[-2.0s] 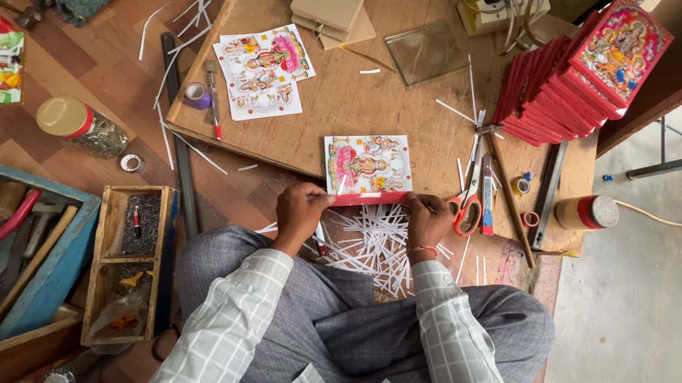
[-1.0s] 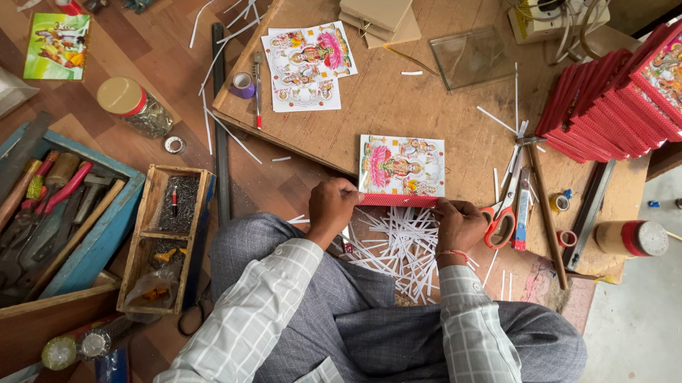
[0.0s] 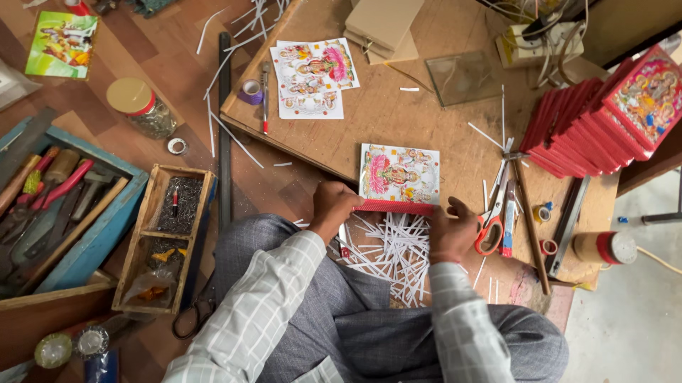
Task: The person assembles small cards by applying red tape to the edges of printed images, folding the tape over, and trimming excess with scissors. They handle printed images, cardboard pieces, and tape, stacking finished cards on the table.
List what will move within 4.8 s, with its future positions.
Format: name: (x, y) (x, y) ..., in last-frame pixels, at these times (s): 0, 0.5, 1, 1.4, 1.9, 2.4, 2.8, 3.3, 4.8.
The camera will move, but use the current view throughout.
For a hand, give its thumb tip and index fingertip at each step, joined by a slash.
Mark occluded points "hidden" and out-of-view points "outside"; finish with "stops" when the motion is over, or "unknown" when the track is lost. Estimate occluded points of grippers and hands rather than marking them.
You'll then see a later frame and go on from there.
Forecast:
deity picture card being edged with red tape: (399, 178) (399, 177) (399, 177) (400, 176) (399, 175) (404, 179) (417, 176) (412, 173) (403, 170)
roll of red patterned tape: hidden hidden hidden hidden hidden hidden (381, 231) hidden (473, 201)
left hand: (361, 199)/(356, 201) (361, 198)/(357, 201) (360, 196)/(351, 174) (387, 200)/(383, 183) (393, 203)/(386, 185) (384, 162)/(391, 142) (399, 182)/(391, 133) (403, 164)/(397, 154) (395, 129)/(387, 149)
right hand: (439, 206)/(453, 198) (399, 222)/(396, 198) (429, 217)/(429, 203) (420, 202)/(433, 209) (419, 205)/(430, 191) (387, 205)/(381, 205) (394, 213)/(399, 209) (446, 190)/(445, 181) (417, 170)/(420, 161)

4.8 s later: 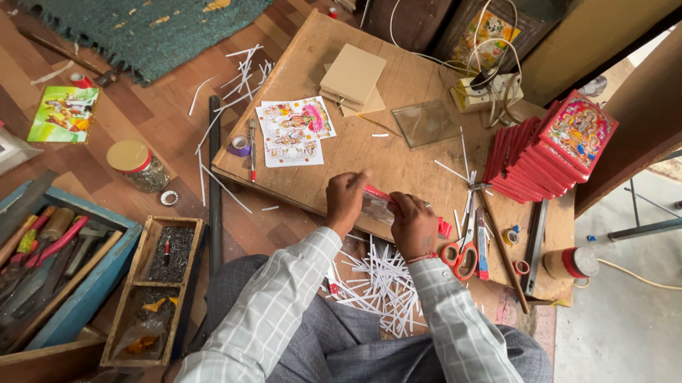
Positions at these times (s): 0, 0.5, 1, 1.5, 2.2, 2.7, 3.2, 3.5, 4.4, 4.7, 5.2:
deity picture card being edged with red tape: (379, 205) (385, 210) (389, 210) (387, 210) (392, 211) (388, 206) (389, 216) stops
roll of red patterned tape: (443, 228) (443, 228) (442, 225) (433, 224) hidden hidden (391, 267) (388, 263) hidden hidden hidden
left hand: (368, 170)/(364, 187) (374, 198)/(384, 195) (428, 223)/(437, 215) (433, 223)/(432, 222) (361, 194)/(359, 193) (360, 161)/(352, 152) (363, 229)/(367, 235) (381, 269)/(372, 263) (352, 245)/(336, 243) (355, 244)/(347, 235) (354, 241)/(351, 238)
right hand: (391, 204)/(393, 196) (389, 205)/(390, 199) (459, 224)/(447, 223) (447, 222)/(439, 217) (441, 218)/(447, 209) (424, 225)/(423, 220) (402, 243)/(400, 243) (401, 242)/(401, 246) (398, 244)/(401, 251) (405, 243)/(404, 251) (398, 263)/(402, 258)

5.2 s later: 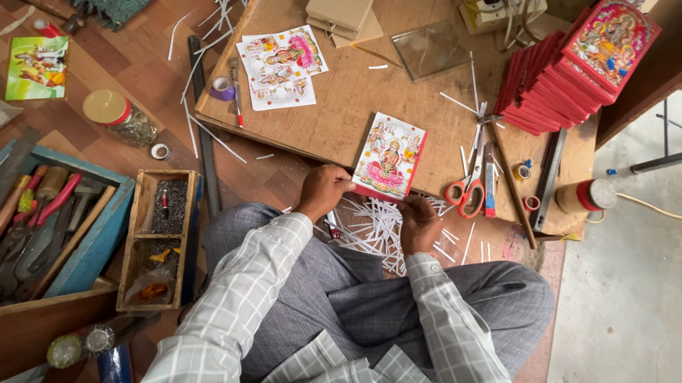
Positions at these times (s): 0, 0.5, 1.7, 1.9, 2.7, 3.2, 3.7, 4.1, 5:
deity picture card being edged with red tape: (389, 156) (389, 157) (386, 158) (387, 157) (408, 154) (404, 163) (406, 170) (410, 153) (410, 157)
roll of red patterned tape: hidden hidden hidden hidden (392, 212) (410, 201) (429, 187) (449, 174) (447, 172)
left hand: (353, 185)/(349, 182) (354, 183)/(349, 182) (355, 188)/(351, 188) (355, 189)/(352, 191) (371, 180)/(363, 172) (363, 165)/(353, 143) (383, 166)/(380, 160) (395, 150)/(387, 142) (396, 125)/(392, 134)
right hand: (400, 205)/(404, 200) (403, 201)/(406, 200) (411, 196)/(411, 191) (399, 192)/(403, 194) (405, 190)/(407, 189) (436, 166)/(434, 166) (435, 179)/(429, 175) (433, 162)/(435, 149) (446, 138)/(450, 140)

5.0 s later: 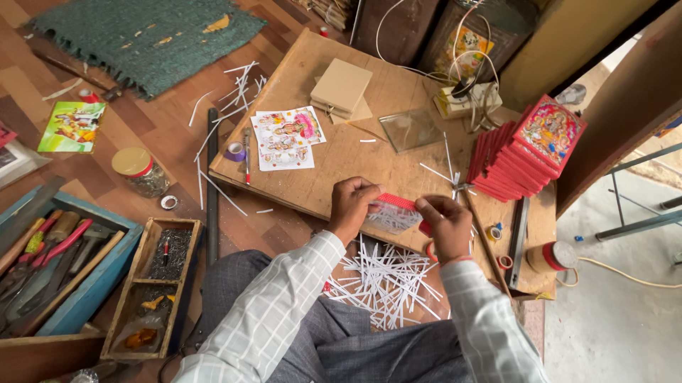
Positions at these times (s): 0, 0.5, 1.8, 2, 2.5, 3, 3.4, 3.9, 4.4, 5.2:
deity picture card being edged with red tape: (394, 214) (387, 211) (399, 217) (397, 212) (393, 208) (388, 211) (377, 215) (379, 222) (374, 217) (374, 219)
roll of red patterned tape: (426, 228) hidden (436, 219) (429, 216) (419, 230) (409, 243) (402, 253) (392, 267) (385, 261) hidden
left hand: (382, 187)/(379, 194) (378, 181)/(369, 177) (436, 219)/(436, 215) (433, 215)/(430, 213) (425, 210)/(419, 211) (377, 193)/(371, 185) (345, 226)/(347, 225) (344, 219)/(342, 223) (375, 285)/(381, 277) (330, 235)/(317, 230)
right hand: (424, 199)/(427, 201) (403, 207)/(404, 200) (430, 224)/(451, 208) (422, 225)/(445, 208) (427, 210)/(431, 201) (415, 211)/(417, 205) (408, 229)/(406, 229) (404, 244)/(403, 246) stops

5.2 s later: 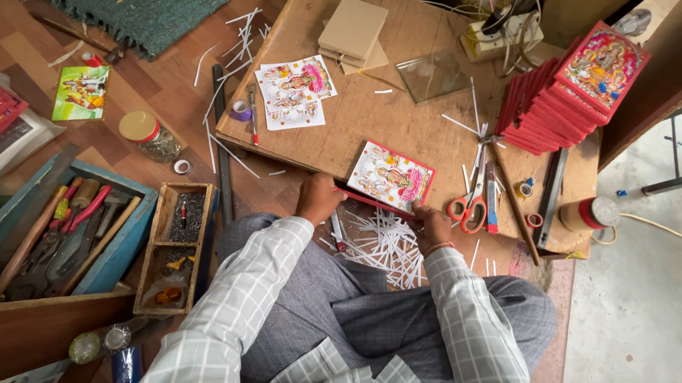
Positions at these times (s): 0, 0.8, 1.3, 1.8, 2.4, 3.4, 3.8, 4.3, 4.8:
deity picture card being edged with red tape: (391, 178) (390, 179) (389, 179) (389, 180) (389, 180) (390, 180) (403, 180) (389, 166) (408, 171)
roll of red patterned tape: hidden hidden hidden hidden hidden (354, 195) (354, 213) (377, 196) (421, 162)
left hand: (344, 196)/(330, 191) (348, 191)/(343, 187) (349, 189)/(343, 189) (349, 190)/(343, 190) (349, 191)/(343, 191) (347, 193)/(347, 196) (361, 201)/(360, 207) (360, 173)/(353, 166) (407, 161)/(408, 164)
right hand: (418, 205)/(416, 204) (415, 218)/(420, 215) (417, 216)/(421, 211) (417, 215)/(420, 210) (418, 214)/(422, 209) (354, 193)/(358, 194) (375, 200)/(374, 197) (432, 176)/(430, 171) (423, 180)/(424, 174)

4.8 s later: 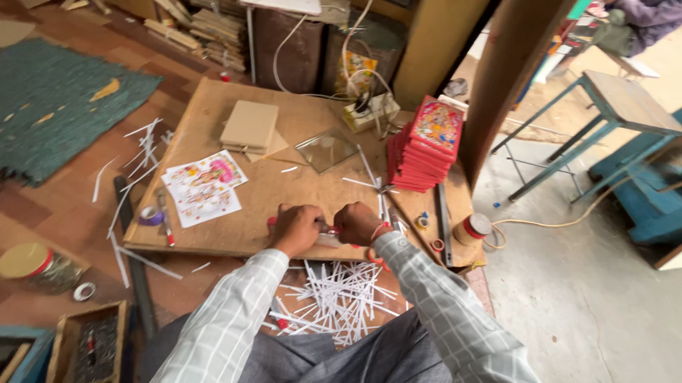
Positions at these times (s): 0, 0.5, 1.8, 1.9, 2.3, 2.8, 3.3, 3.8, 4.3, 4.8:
deity picture card being edged with red tape: (325, 232) (330, 236) (290, 231) (290, 234) (302, 233) (291, 232) (304, 231) (306, 230) (313, 232) (306, 230)
roll of red patterned tape: (272, 223) (272, 223) (272, 223) (272, 223) (272, 223) (272, 223) (352, 229) (364, 222) hidden hidden
left hand: (321, 224)/(322, 226) (327, 228)/(319, 230) (282, 217)/(280, 221) (283, 216)/(280, 221) (291, 228)/(296, 219) (274, 224)/(274, 218) (339, 230)/(343, 220) (347, 227)/(346, 226) (288, 224)/(285, 222) (281, 224)/(269, 228)
right hand: (340, 236)/(340, 230) (334, 231)/(342, 235) (307, 234)/(302, 226) (308, 231)/(304, 223) (306, 226)/(305, 219) (306, 228)/(306, 220) (365, 222)/(362, 220) (356, 221)/(354, 217) (349, 221)/(356, 210) (336, 229)/(338, 227)

